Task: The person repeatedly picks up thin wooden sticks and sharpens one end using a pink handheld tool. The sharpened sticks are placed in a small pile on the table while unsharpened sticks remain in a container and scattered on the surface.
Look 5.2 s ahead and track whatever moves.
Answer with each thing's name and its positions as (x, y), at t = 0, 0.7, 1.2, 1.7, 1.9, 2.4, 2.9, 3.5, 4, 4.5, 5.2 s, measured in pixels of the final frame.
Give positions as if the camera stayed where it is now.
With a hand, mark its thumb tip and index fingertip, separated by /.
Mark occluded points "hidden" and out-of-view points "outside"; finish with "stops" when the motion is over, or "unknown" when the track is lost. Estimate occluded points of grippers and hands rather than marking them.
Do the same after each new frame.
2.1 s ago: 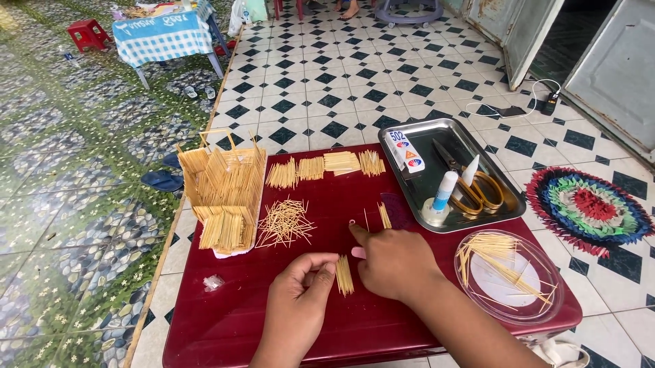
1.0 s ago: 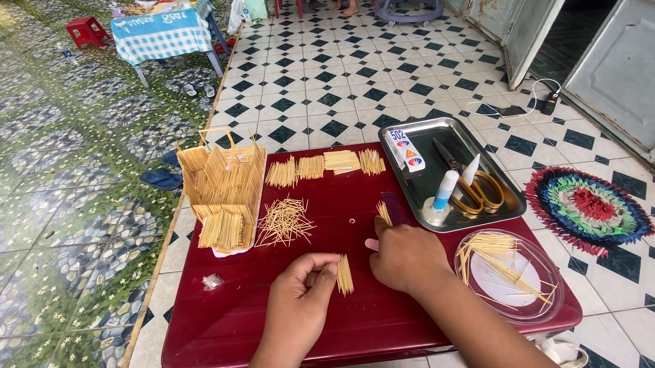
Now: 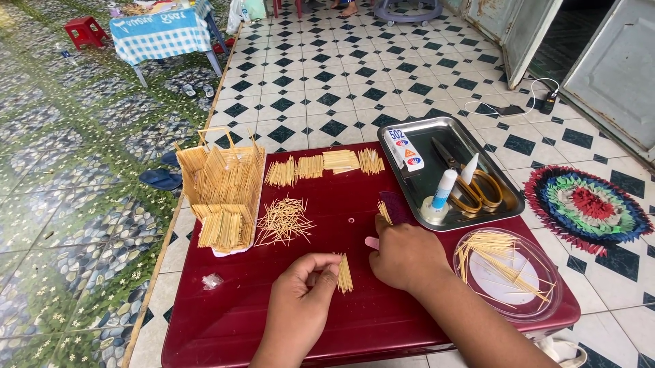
pink nail file block: (372, 242) (376, 239) (384, 236) (388, 233) stops
loose pile of short wooden sticks: (283, 220) (283, 220) (283, 220) (295, 224) (296, 223) (297, 223) (296, 222) (293, 225) (291, 224) (290, 225) (296, 220)
left hand: (336, 268)/(345, 259) (330, 271)/(336, 255) (283, 254)/(314, 209) (289, 236)/(304, 218) (309, 238)/(314, 212) (302, 235)/(307, 222) (288, 241)/(307, 216) (269, 236)/(307, 221) (270, 223)/(294, 219) (259, 229)/(291, 218) (296, 253)/(312, 205)
right hand: (375, 251)/(378, 222) (377, 252)/(375, 217) (388, 248)/(379, 225) (391, 244)/(384, 224) stops

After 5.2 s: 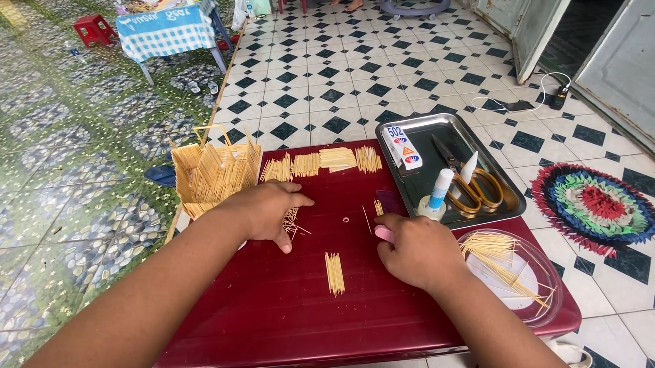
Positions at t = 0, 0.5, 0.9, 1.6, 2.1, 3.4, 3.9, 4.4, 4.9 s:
pink nail file block: (385, 234) (384, 234) (385, 234) (386, 233) (386, 235) (387, 234) (388, 235) (391, 232) (473, 187)
loose pile of short wooden sticks: (286, 221) (285, 222) (284, 221) (286, 218) (282, 220) (281, 221) (283, 222) (262, 217) (262, 217)
left hand: (286, 254)/(305, 205) (287, 234)/(298, 219) (300, 223)/(293, 198) (291, 220)/(292, 208) (277, 220)/(289, 209) (271, 225)/(288, 221) (272, 230)/(286, 224) (268, 196)/(278, 179) (289, 255)/(295, 237)
right hand: (387, 243)/(382, 227) (387, 243)/(382, 226) (386, 243)/(382, 226) (387, 243)/(382, 227) (387, 244)/(383, 228) (386, 244)/(383, 229) (388, 243)/(385, 228) (394, 238)/(388, 223) (451, 195)/(440, 195)

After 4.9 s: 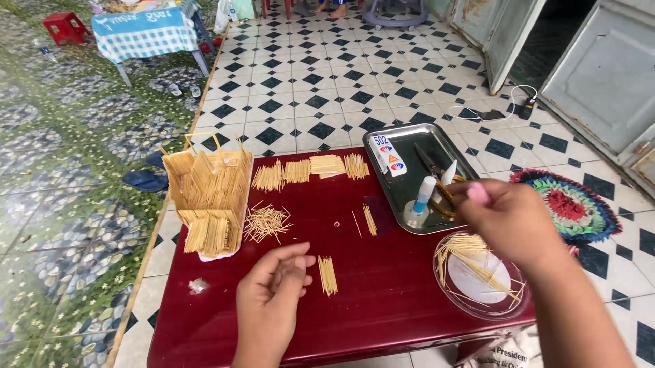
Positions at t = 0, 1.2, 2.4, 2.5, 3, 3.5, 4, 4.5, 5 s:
pink nail file block: (478, 194) (522, 252) (372, 279) (366, 284) (367, 261) (361, 254) (361, 266) (350, 272) (348, 272)
thin wooden stick: hidden hidden (344, 271) (339, 274) (333, 272) (345, 280) (340, 279) (338, 283) (326, 282)
left hand: (302, 264)/(307, 246) (311, 289)/(326, 287) (345, 286)/(350, 281) (344, 286)/(347, 280) (337, 287)/(341, 276) (345, 296)/(347, 297) (339, 290)/(347, 295) (337, 291)/(342, 299) (330, 284)/(333, 293)
right hand: (457, 202)/(446, 202) (505, 256)/(521, 274) (346, 286)/(350, 294) (344, 291)/(349, 298) (365, 268)/(346, 259) (361, 266)/(352, 274) (359, 271)/(358, 290) (350, 278)/(347, 292) (347, 277)/(333, 286)

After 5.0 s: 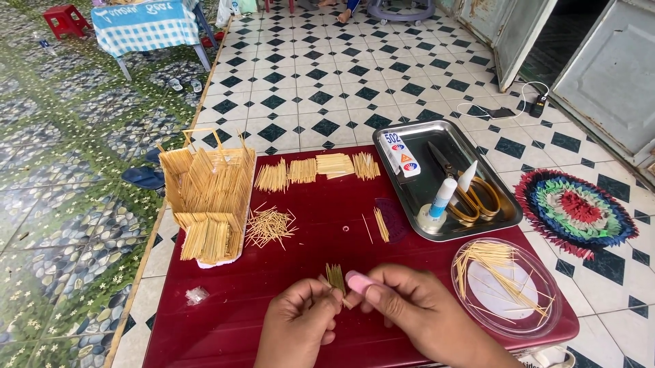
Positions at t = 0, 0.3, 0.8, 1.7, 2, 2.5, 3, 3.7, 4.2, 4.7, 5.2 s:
pink nail file block: (363, 284) (363, 285) (370, 294) (370, 298) (375, 283) (363, 300) (376, 301) (374, 306) (381, 313) (386, 300) (487, 231)
thin wooden stick: (337, 292) (337, 290) (355, 294) (352, 294) (347, 290) (353, 291) (350, 301) (351, 294) (352, 297) hidden hidden
left hand: (339, 294)/(342, 303) (342, 290)/(346, 301) (360, 309)/(362, 303) (354, 307)/(358, 309) (349, 304)/(357, 304) (351, 301)/(358, 311) (352, 301)/(357, 301) (352, 305)/(358, 303) (342, 294)/(350, 295) (266, 254)/(271, 245) (268, 270)/(280, 252)
right hand: (363, 289)/(347, 298) (365, 289)/(360, 311) (361, 299)/(363, 318) (359, 303)/(369, 322) (370, 286)/(373, 307) (361, 299)/(370, 321) (354, 332)/(351, 270) (358, 332)/(353, 276) (353, 319)/(359, 296) (365, 304)/(367, 288) (476, 235)/(474, 232)

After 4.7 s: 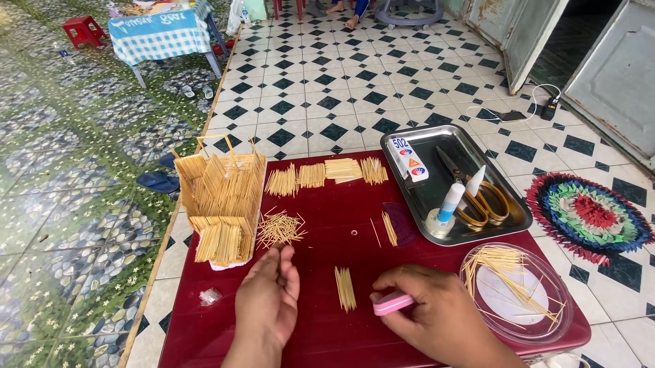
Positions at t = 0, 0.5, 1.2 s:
pink nail file block: (393, 303) (494, 235) (504, 263)
left hand: (277, 256)/(281, 248) (279, 272)/(290, 255) (289, 275)/(298, 258)
right hand: (373, 306)/(374, 290) (483, 239)/(482, 236) (494, 277)/(502, 277)

